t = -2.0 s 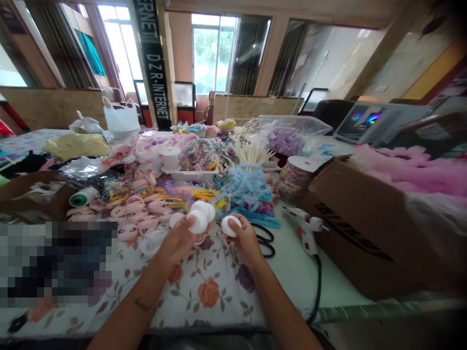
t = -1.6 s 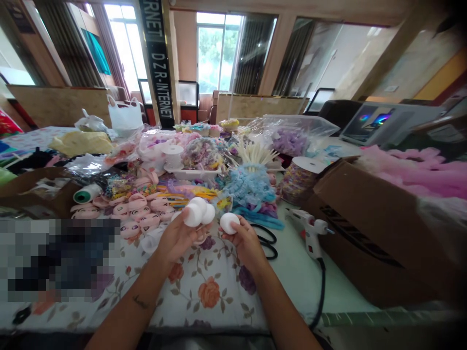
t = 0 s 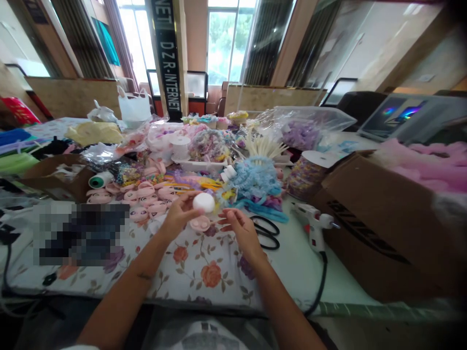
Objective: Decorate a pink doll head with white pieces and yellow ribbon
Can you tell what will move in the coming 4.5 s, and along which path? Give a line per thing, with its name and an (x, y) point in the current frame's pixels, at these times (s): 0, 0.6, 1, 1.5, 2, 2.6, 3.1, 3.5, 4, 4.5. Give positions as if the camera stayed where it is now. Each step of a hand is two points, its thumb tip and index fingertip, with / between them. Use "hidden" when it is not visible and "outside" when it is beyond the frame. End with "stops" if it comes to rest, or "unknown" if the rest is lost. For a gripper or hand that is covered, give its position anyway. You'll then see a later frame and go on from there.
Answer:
pink doll head: (200, 224) (212, 223) (217, 225) (212, 226) (212, 226) (212, 225) (221, 219) (213, 225) (213, 227) (209, 221)
white round cap: (204, 203) (176, 209) (178, 219) (194, 204) (201, 172) (200, 202) (196, 225) (198, 220) (197, 222) (188, 209)
left hand: (204, 210)/(201, 194) (172, 200)/(180, 204) (178, 213)/(179, 216) (192, 196)/(197, 199) (201, 162)/(203, 169) (194, 198)/(204, 191) (205, 216)/(206, 216) (210, 222)/(210, 222) (210, 226)/(210, 225) (184, 200)/(194, 196)
right hand: (227, 213)/(222, 213) (212, 228)/(211, 222) (216, 230)/(219, 224) (220, 210)/(214, 209) (211, 199)/(208, 193) (213, 231)/(215, 216) (214, 225)/(227, 214) (219, 220)/(218, 219) (219, 219)/(218, 222) (215, 214)/(214, 216)

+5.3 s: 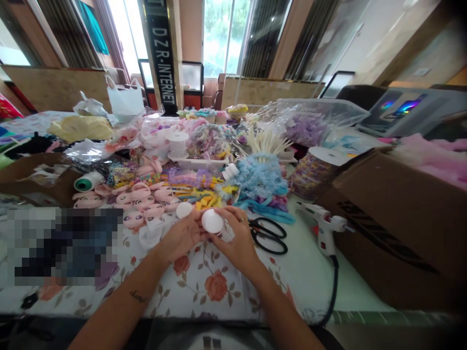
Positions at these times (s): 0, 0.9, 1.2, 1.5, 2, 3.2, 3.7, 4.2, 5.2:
pink doll head: hidden (213, 230) (213, 230) (213, 230) (213, 230) (216, 226) (219, 233) (225, 236) (197, 213)
white round cap: (212, 221) (214, 221) (212, 222) (217, 221) (188, 200) hidden (185, 223) (185, 223) hidden
white hot glue gun: (325, 225) (325, 225) (325, 225) (325, 225) (325, 225) (286, 245) (274, 237) (256, 224) (242, 242)
left hand: (199, 209)/(214, 211) (204, 213)/(207, 208) (211, 224)/(210, 212) (218, 239)/(213, 210) (188, 203)/(186, 189) (212, 221)/(207, 217) (213, 225)/(217, 223) (221, 235)/(227, 225) (195, 213)/(191, 210)
right hand: (214, 232)/(214, 210) (220, 226)/(218, 213) (215, 229)/(215, 216) (216, 230)/(219, 218) (277, 229)/(275, 224) (270, 257)/(262, 265) (243, 243)/(247, 238) (233, 227)/(236, 220) (229, 252)/(226, 257)

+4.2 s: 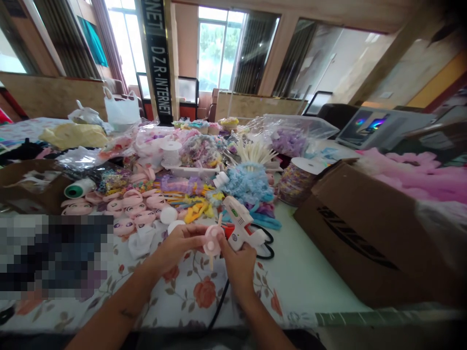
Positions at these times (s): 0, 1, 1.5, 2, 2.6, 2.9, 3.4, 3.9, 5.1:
pink doll head: (213, 240) (186, 218) (188, 220) (190, 221) (189, 220) (188, 219) (187, 217) stops
white hot glue gun: (242, 227) (229, 245) (226, 243) (226, 244) (226, 245) (225, 246) (224, 246) (224, 247) (220, 253)
left hand: (209, 238)/(216, 229) (185, 218)/(182, 215) (189, 220)/(184, 218) (191, 222)/(185, 220) (190, 221)/(184, 218) (189, 221)/(184, 218) (187, 219)/(183, 215) stops
right hand: (220, 231)/(225, 225) (217, 256)/(214, 262) (215, 253)/(217, 269) (215, 254)/(216, 268) (214, 256)/(217, 272) (214, 257)/(217, 271) (213, 257)/(219, 274) (212, 257)/(218, 275) (212, 264)/(213, 277)

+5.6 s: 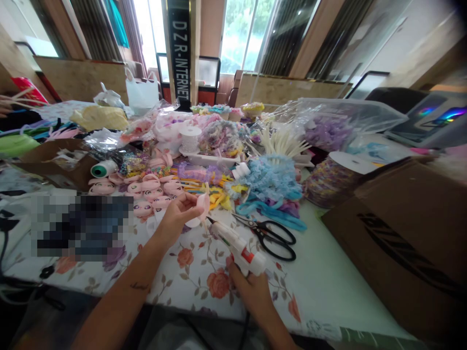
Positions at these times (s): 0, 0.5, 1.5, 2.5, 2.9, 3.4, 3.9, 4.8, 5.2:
pink doll head: (204, 205) (204, 206) (198, 201) (223, 219) (231, 232) (247, 235) (256, 230) (247, 226) (237, 220)
white round cap: hidden hidden (192, 218) (192, 218) (192, 218) (192, 218) (196, 219) (211, 218) (210, 213)
white hot glue gun: (240, 249) (242, 247) (271, 245) (341, 240) stops
left hand: (204, 207)/(198, 203) (204, 208)/(199, 204) (195, 200)/(193, 197) (216, 216)/(220, 212) (223, 229)/(222, 224) (224, 224)/(222, 226) (202, 220)/(203, 207) (204, 210)/(216, 210) (206, 208)/(209, 206)
right hand: (229, 259)/(231, 273) (230, 258)/(232, 272) (265, 251)/(261, 253) (330, 252)/(337, 249) (241, 244)/(231, 222) (258, 238)/(246, 223) (265, 232)/(258, 219) (253, 227)/(252, 213) (244, 224)/(240, 210)

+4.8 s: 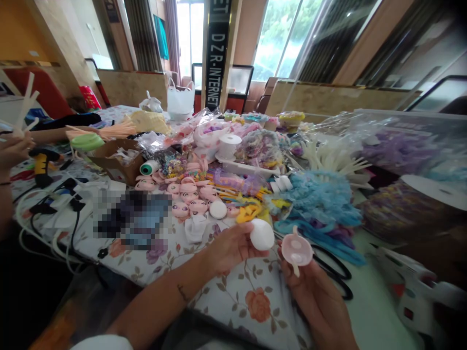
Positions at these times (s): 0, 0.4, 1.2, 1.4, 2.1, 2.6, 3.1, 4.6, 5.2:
pink doll head: (296, 250) (288, 241) (280, 249) (279, 251) (281, 252) (281, 252) (282, 251) (278, 253) (276, 254)
white round cap: (261, 234) (259, 229) (268, 243) (270, 247) (273, 249) stops
left hand: (252, 224)/(263, 226) (253, 222)/(255, 220) (266, 241)/(269, 228) (269, 248)/(270, 232) (274, 254)/(271, 233) (272, 257)/(272, 234) (274, 261)/(277, 235) (270, 251)/(272, 231) (269, 253)/(272, 231)
right hand: (307, 253)/(300, 235) (299, 248)/(289, 230) (281, 261)/(282, 235) (279, 262)/(280, 235) (278, 263)/(279, 236) (279, 263)/(279, 235) (280, 264)/(281, 236) (277, 263)/(279, 236) (274, 263)/(275, 236)

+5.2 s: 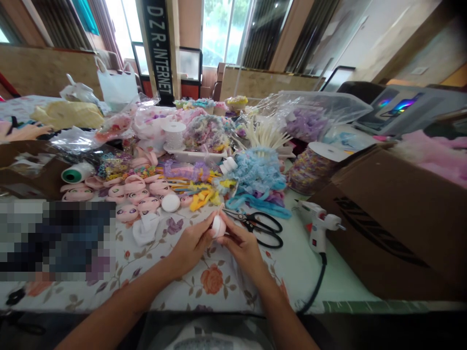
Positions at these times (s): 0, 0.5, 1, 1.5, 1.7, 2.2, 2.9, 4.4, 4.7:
left hand: (213, 231)/(217, 210) (221, 236)/(218, 211) (216, 230)/(216, 211) (216, 231)/(218, 215) (217, 231)/(219, 216) (217, 232)/(221, 217) (217, 230)/(219, 215) (218, 237)/(204, 210) (216, 233)/(214, 216)
right hand: (217, 238)/(219, 213) (217, 236)/(218, 213) (224, 230)/(226, 216) (224, 231)/(224, 222) (224, 229)/(224, 222) (224, 228)/(224, 226) (224, 231)/(224, 224) (220, 237)/(218, 228) (221, 234)/(219, 226)

